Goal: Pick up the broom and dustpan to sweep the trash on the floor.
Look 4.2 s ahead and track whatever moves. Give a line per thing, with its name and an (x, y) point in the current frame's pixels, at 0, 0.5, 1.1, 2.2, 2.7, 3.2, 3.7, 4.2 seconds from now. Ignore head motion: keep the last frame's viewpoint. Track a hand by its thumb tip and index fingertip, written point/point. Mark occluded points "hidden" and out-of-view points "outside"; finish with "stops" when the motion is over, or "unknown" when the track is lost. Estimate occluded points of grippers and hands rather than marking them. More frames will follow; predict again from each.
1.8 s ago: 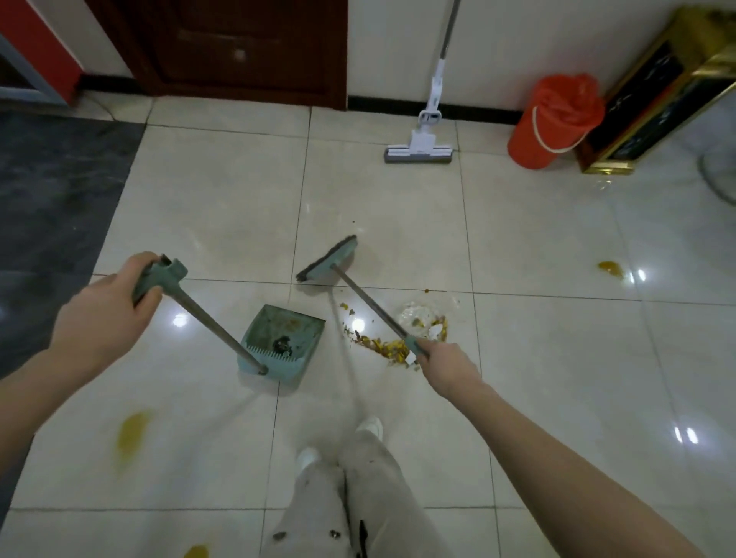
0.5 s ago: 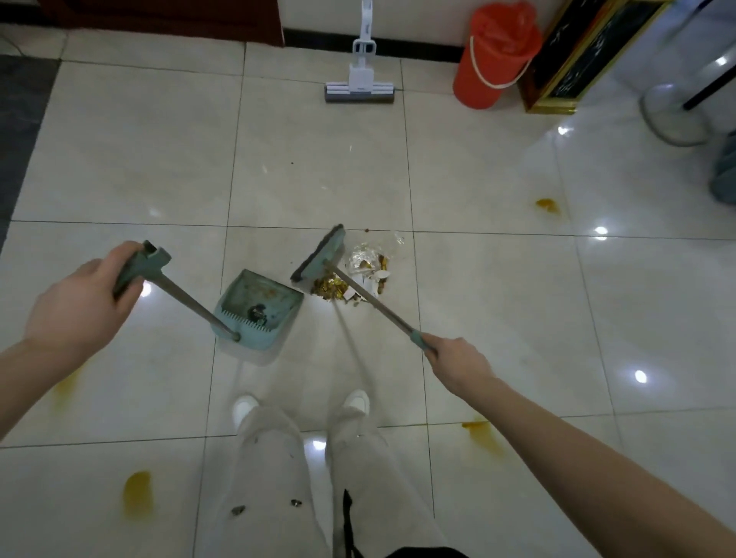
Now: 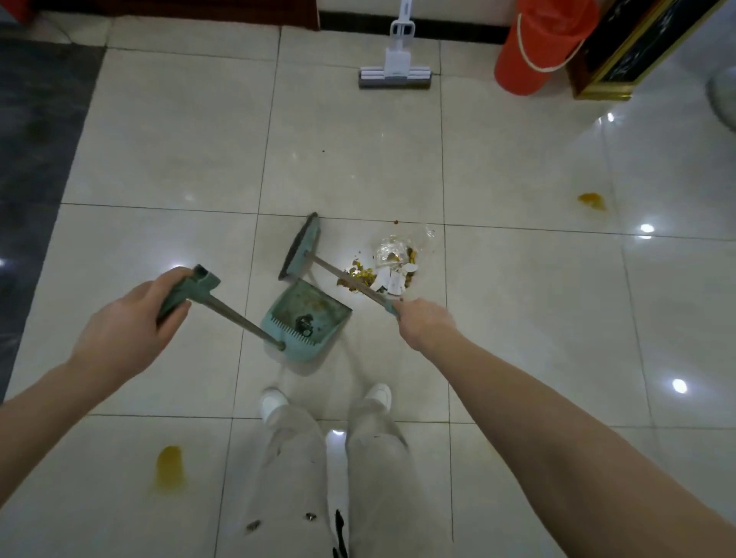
teal broom with metal handle: (339, 274) (428, 299) (430, 227) (415, 211) (378, 199) (300, 183) (267, 211) (279, 184)
teal long-handled dustpan: (297, 327) (274, 325) (314, 291) (271, 161) (279, 112) (225, 91) (182, 101) (220, 84)
pile of paper, plastic and food scraps: (384, 270) (402, 273) (390, 275) (390, 275) (390, 275) (361, 251) (308, 204) (258, 111)
left hand: (185, 306)/(187, 273) (187, 306)/(195, 274) (218, 271)/(228, 239) (229, 124)/(257, 117) (248, 71)/(277, 76) (219, 49)/(253, 60) (207, 63)/(225, 51) (232, 56)/(257, 49)
right hand: (411, 313)/(399, 307) (518, 346)/(504, 335) (473, 281)/(465, 285) (408, 274)/(397, 290) (339, 240)/(340, 244) (247, 218)/(255, 225) (193, 262)/(197, 271) (224, 212)/(204, 206)

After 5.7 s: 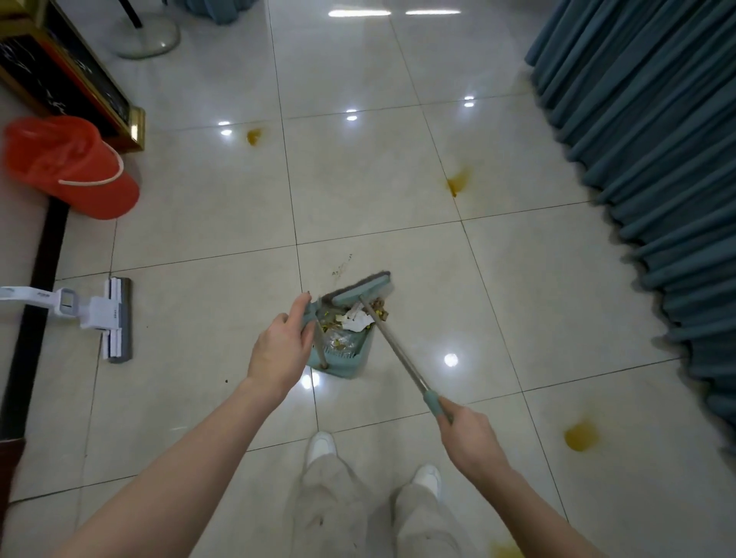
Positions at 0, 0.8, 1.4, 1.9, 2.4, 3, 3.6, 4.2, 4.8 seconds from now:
teal broom with metal handle: (388, 336) (403, 369) (423, 402) (373, 304) (363, 314) (383, 344) (385, 368) (408, 414) (397, 338)
teal long-handled dustpan: (335, 345) (372, 378) (373, 389) (342, 372) (337, 356) (350, 378) (350, 386) (349, 393) (349, 392)
pile of paper, plastic and food scraps: (351, 326) (383, 359) (402, 389) (353, 359) (343, 344) (360, 367) (361, 372) (372, 393) (362, 387)
left hand: (310, 321)/(305, 293) (351, 353)/(345, 324) (341, 358)/(334, 332) (306, 351)/(299, 323) (317, 355)/(309, 327) (319, 356)/(311, 328) (323, 358)/(315, 330) (317, 362)/(312, 335) (318, 373)/(311, 347)
right hand: (434, 394)/(430, 410) (432, 450)/(424, 441) (480, 465)/(471, 468) (412, 348)/(405, 351) (403, 382)/(394, 375) (426, 396)/(422, 401) (433, 438)/(421, 429) (471, 463)/(467, 469) (439, 397)/(430, 389)

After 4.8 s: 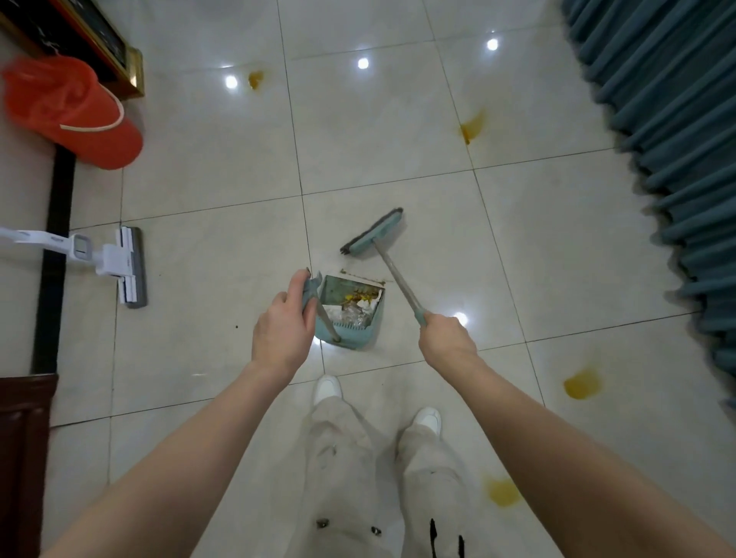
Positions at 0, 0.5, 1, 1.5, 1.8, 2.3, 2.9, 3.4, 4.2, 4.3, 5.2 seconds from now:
teal broom with metal handle: (393, 270) (406, 325) (384, 269) (397, 312) (403, 271) (400, 325) (450, 297) (439, 376) (446, 369) (443, 381) (423, 372)
teal long-handled dustpan: (342, 318) (345, 317) (337, 317) (335, 316) (338, 318) (342, 325) (382, 370) (382, 388) (374, 392) (374, 394) (373, 398)
pile of paper, plastic and food scraps: (353, 309) (356, 310) (347, 309) (345, 307) (348, 311) (354, 317) (391, 360) (397, 380) (385, 382) (382, 387) (381, 388)
left hand: (311, 298)/(304, 273) (316, 298)/(310, 272) (297, 295)/(291, 271) (302, 300)/(295, 274) (306, 310)/(299, 284) (314, 309)/(308, 282) (343, 350)/(333, 321) (353, 347)/(345, 319) (347, 363)/(337, 334) stops
right hand: (433, 327)/(425, 322) (464, 397)/(444, 376) (425, 333)/(417, 322) (460, 370)/(450, 357) (449, 333)/(441, 322) (460, 406)/(437, 377) (498, 353)/(488, 350) (508, 442)/(490, 424) (508, 446)/(486, 420) (518, 457)/(492, 431) (477, 442)/(461, 419)

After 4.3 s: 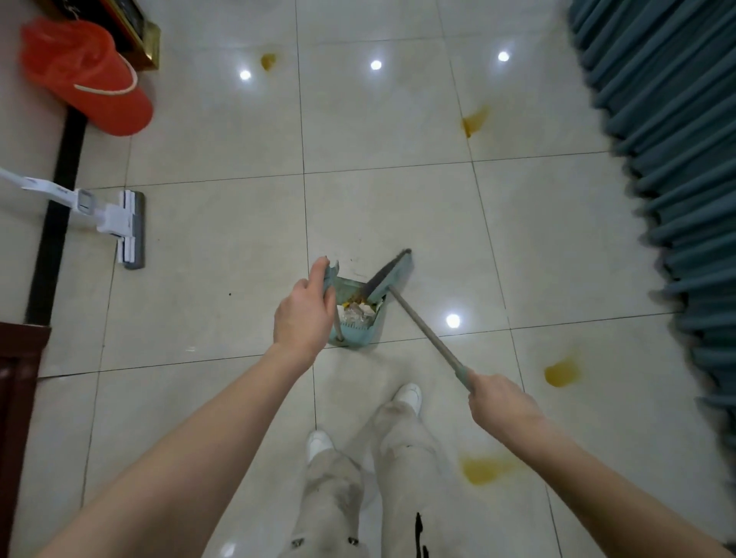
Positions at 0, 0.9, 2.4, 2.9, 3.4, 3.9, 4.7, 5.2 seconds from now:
teal broom with metal handle: (417, 320) (400, 314) (390, 315) (404, 307) (408, 328) (417, 329) (402, 322) (410, 290)
teal long-handled dustpan: (350, 318) (348, 321) (337, 324) (338, 326) (339, 340) (336, 339) (333, 330) (332, 332)
pile of paper, plastic and food scraps: (358, 312) (357, 312) (345, 316) (345, 318) (347, 331) (344, 328) (339, 321) (336, 324)
left hand: (328, 286)/(322, 261) (326, 289)/(319, 263) (314, 295)/(305, 268) (315, 294)/(308, 268) (321, 300)/(317, 276) (315, 300)/(312, 276) stops
right hand: (480, 387)/(459, 367) (445, 377)/(433, 360) (461, 372)/(451, 360) (453, 371)/(442, 358) (474, 381)/(467, 374) (469, 397)/(455, 381) (452, 390)/(441, 375) (477, 356)/(470, 352)

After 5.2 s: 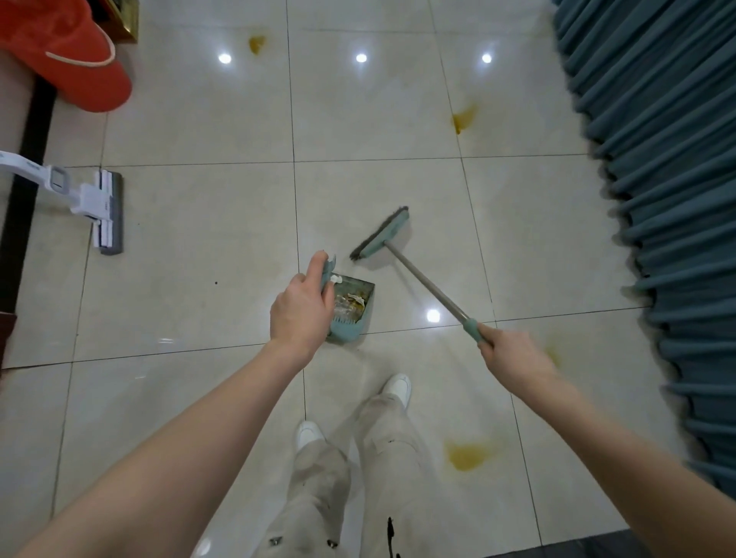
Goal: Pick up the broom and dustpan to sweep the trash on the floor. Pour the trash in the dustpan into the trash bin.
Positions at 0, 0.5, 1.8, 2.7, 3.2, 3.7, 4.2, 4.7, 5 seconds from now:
teal broom with metal handle: (419, 275) (388, 315) (278, 158) outside outside outside outside outside outside
teal long-handled dustpan: (345, 313) (344, 317) (156, 188) outside outside outside outside outside outside
pile of paper, plastic and food scraps: (350, 305) (350, 309) (166, 182) outside outside outside outside outside outside
left hand: (328, 281)/(322, 256) (327, 279)/(321, 254) (100, 156)/(78, 122) outside outside outside outside outside outside
right hand: (485, 338)/(477, 335) (444, 379)/(430, 362) (349, 192)/(360, 205) outside outside outside outside outside outside

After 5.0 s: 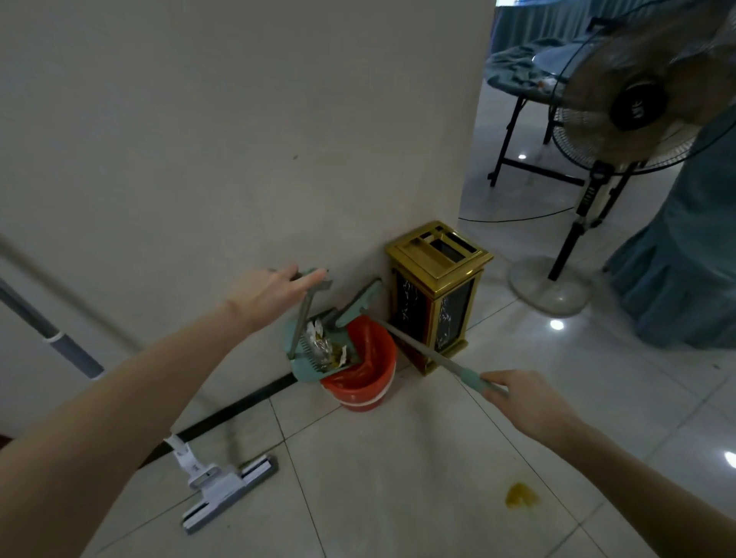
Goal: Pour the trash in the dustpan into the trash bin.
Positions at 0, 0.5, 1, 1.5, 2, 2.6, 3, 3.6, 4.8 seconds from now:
teal broom with metal handle: (407, 339) (394, 352) (400, 377) (430, 392) (412, 393) (410, 392) (438, 402) (395, 406) (399, 425)
teal long-handled dustpan: (314, 346) (327, 344) (335, 359) (347, 365) (337, 372) (338, 374) (338, 380) (333, 383) (328, 382)
pile of paper, plastic and food scraps: (325, 350) (341, 345) (350, 360) (361, 372) (356, 380) (354, 381) (352, 383) (352, 392) (352, 395)
left hand: (317, 304)/(334, 296) (335, 310)/(364, 292) (337, 335)/(378, 320) (362, 346)/(381, 323) (351, 344)/(377, 325) (351, 343)/(374, 322) (343, 351)/(366, 332) (339, 343)/(360, 317) (331, 342)/(358, 319)
right hand: (485, 381)/(478, 368) (466, 402)/(457, 391) (465, 455)/(463, 438) (499, 480)/(496, 462) (482, 481)/(480, 459) (473, 487)/(469, 464) (508, 495)/(502, 470) (472, 518)/(464, 483) (474, 534)/(467, 501)

